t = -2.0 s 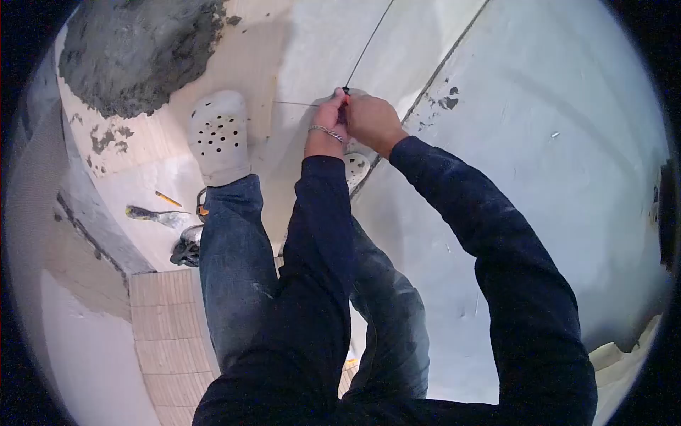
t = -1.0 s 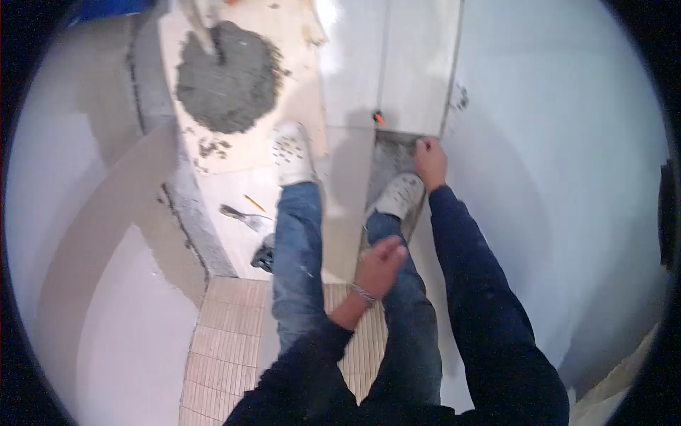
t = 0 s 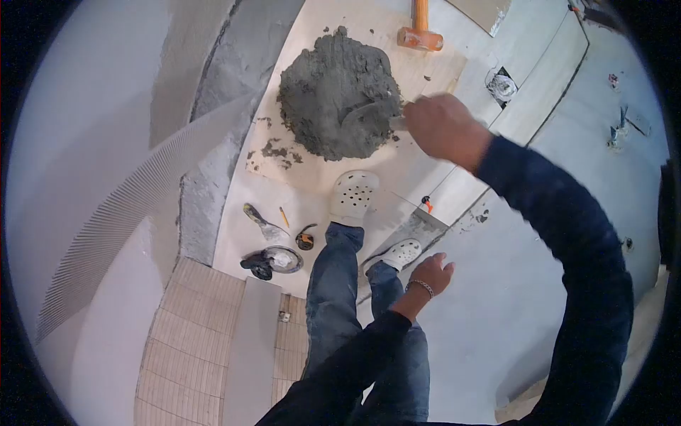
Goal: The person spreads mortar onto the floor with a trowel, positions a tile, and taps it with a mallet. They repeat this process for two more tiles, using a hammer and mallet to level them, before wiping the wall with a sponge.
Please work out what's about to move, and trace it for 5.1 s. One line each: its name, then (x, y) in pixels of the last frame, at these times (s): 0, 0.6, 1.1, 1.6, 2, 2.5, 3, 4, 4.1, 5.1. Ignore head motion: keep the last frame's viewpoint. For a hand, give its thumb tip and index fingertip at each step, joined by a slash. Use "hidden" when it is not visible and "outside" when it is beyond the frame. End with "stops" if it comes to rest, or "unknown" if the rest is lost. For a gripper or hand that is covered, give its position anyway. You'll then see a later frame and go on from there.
mortar trowel with wooden handle: (392, 120) (390, 168) (377, 179) (374, 181) (436, 253) (437, 247) (436, 247) (437, 248) (436, 249) (425, 231)
left hand: (452, 263)/(442, 256) (431, 296)/(424, 284) (416, 315)/(409, 303) (388, 307)/(386, 296) (404, 311)/(391, 299) unknown
right hand: (419, 125)/(417, 121) (410, 201)/(414, 192) (398, 207)/(400, 200) (396, 218)/(399, 215) (425, 272)/(424, 272) (425, 259)/(423, 260) (424, 258)/(424, 258) (428, 258)/(427, 258) (429, 261)/(428, 262) (416, 236)/(419, 234)

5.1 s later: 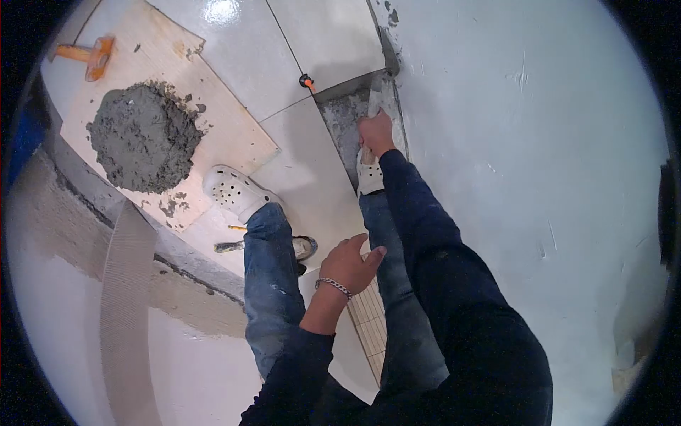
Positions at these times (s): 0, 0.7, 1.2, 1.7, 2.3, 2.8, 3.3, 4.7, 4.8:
mortar trowel with wooden handle: (376, 100) (369, 98) (380, 131) (381, 125) (322, 149) (381, 156) (391, 137) (166, 173) (160, 168)
left hand: (381, 248)/(363, 237) (377, 261)/(356, 246) (378, 246)/(357, 233) (372, 242)/(351, 227) (292, 223)/(274, 210) (324, 234)/(304, 222) (350, 242)/(330, 232) (103, 111)/(84, 110) (106, 75)/(91, 71)
right hand: (361, 120)/(366, 112) (355, 125)/(355, 125) (369, 156)/(377, 157) (361, 153)/(371, 144) (326, 183)/(337, 173) (389, 191)/(398, 185) (391, 157)/(396, 153) (175, 197)/(193, 198) (163, 188)/(183, 187)

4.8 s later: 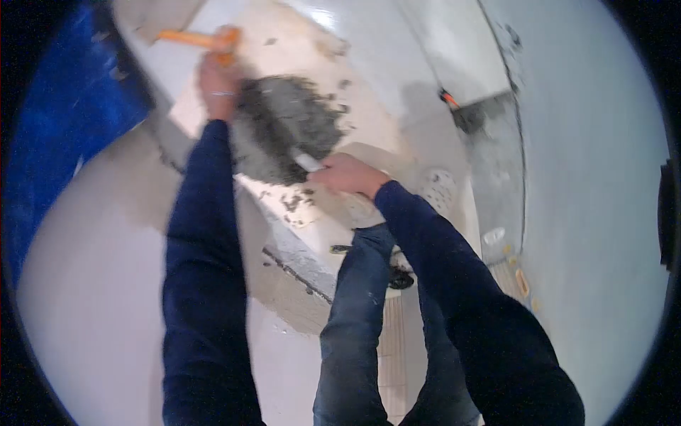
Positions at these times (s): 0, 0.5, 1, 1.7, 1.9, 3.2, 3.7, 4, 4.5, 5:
mortar trowel with wooden handle: (303, 159) (330, 175) stops
orange mallet: (206, 42) (307, 25) (512, 168) (513, 140) (519, 164) (518, 157) (505, 138) (506, 134) (511, 150) (507, 172)
left hand: (240, 60)/(219, 54) (306, 29)/(282, 36) (443, 39)/(429, 4) (417, 40)/outside (415, 42)/outside (411, 41)/outside (413, 39)/outside (416, 40)/outside (411, 40)/outside (441, 55)/(444, 34)
right hand: (309, 178)/(325, 181) (427, 169)/(465, 133) (486, 184)/(482, 184) (483, 140)/(484, 145) (494, 153)/(494, 158) (482, 146)/(482, 149) (472, 150)/(474, 154) (475, 145)/(475, 149) (475, 151)/(475, 155) (477, 190)/(477, 193)

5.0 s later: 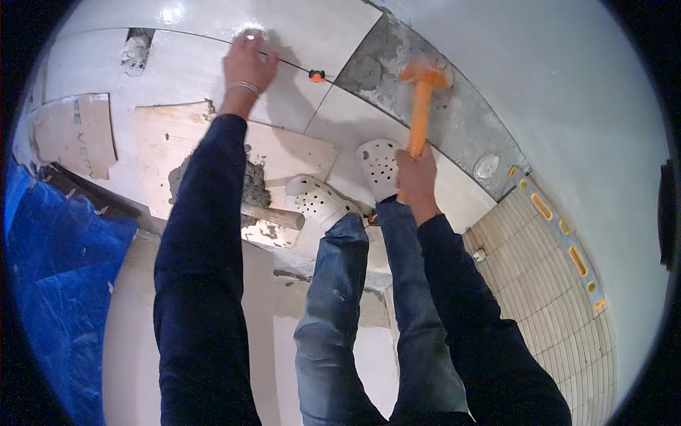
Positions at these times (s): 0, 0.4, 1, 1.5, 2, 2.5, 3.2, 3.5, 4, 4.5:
mortar trowel with wooden handle: (264, 214) (264, 214) (235, 215) (280, 181) (296, 176) (406, 51) (400, 56) (388, 53) (387, 51) (404, 64)
orange mallet: (420, 111) (432, 114) (268, 286) (289, 278) (286, 273) (297, 258) (281, 257) (277, 255) (309, 245) (336, 239)
left hand: (274, 50)/(261, 31) (366, 180)/(346, 159) (275, 283)/(284, 282) (290, 273)/(302, 274) (288, 268)/(300, 268) (301, 253)/(313, 258) (283, 255)/(297, 253) (281, 256)/(295, 253) (318, 241)/(329, 249) (347, 236)/(353, 245)
right hand: (398, 150)/(405, 150) (450, 153)/(459, 142) (250, 241)/(261, 225) (303, 186)/(298, 174) (332, 183)/(331, 173) (415, 85)/(427, 76) (402, 87)/(406, 81) (389, 92)/(396, 84) (395, 91)/(405, 84) (416, 98)/(424, 91)

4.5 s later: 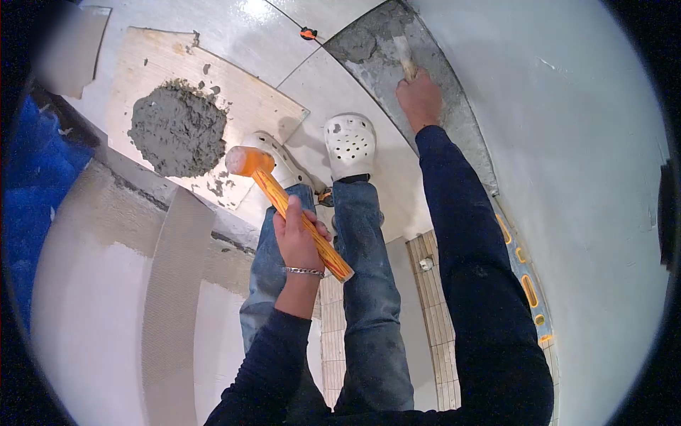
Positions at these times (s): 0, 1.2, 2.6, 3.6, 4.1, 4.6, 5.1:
mortar trowel with wooden handle: (402, 48) (403, 95) (205, 155) stops
orange mallet: (279, 198) (266, 194) (220, 247) (246, 236) (241, 246) stops
left hand: (291, 198)/(296, 210) (241, 207)/(253, 216) (195, 311)/(207, 298) (230, 267)/(232, 266) (277, 343)/(271, 316) (140, 390)/(158, 370) unknown
right hand: (404, 82)/(415, 78) (396, 159)/(410, 146) (302, 379)/(324, 347) (323, 350)/(323, 323) (303, 407)/(306, 386) unknown

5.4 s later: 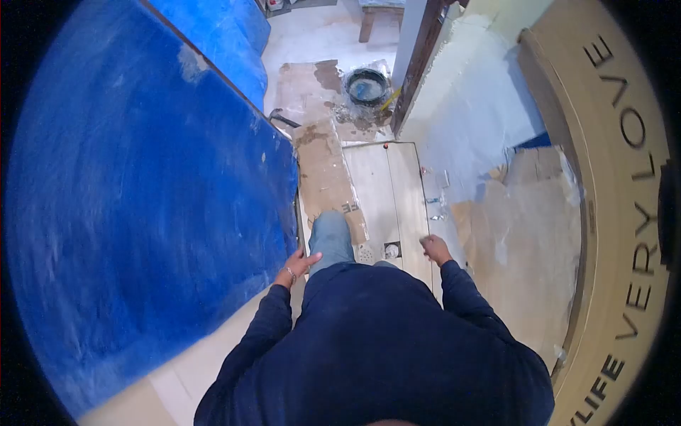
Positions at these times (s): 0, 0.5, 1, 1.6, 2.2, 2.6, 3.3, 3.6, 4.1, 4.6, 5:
mortar trowel with wooden handle: (354, 328) (354, 328) (354, 328) (354, 328) (354, 328) (354, 328) (354, 328) (354, 328) (354, 328) (354, 328) (369, 334)
steel claw hammer with black handle: (284, 119) (284, 119) (286, 113) (358, 145) (426, 352) (453, 393) (435, 373) (434, 353) (425, 343) (421, 355) hidden
left hand: (320, 255)/(304, 245) (303, 129)/(298, 132) (293, 116)/(292, 118) (355, 145)/(356, 150) (423, 330)/(410, 345) (429, 318)/(417, 315) (407, 324)/(406, 316) (409, 322)/(411, 316) (408, 311)/(410, 304) (406, 309)/(407, 301) (410, 330)/(413, 323)
right hand: (420, 240)/(423, 242) (401, 227)/(402, 234) (381, 232)/(382, 240) (372, 216)/(388, 213) (406, 348)/(425, 348) (442, 408)/(454, 407) (432, 373)/(437, 370) (432, 349)/(436, 345) (425, 346)/(429, 343) (406, 336)/(407, 335) (385, 344)/(383, 343)

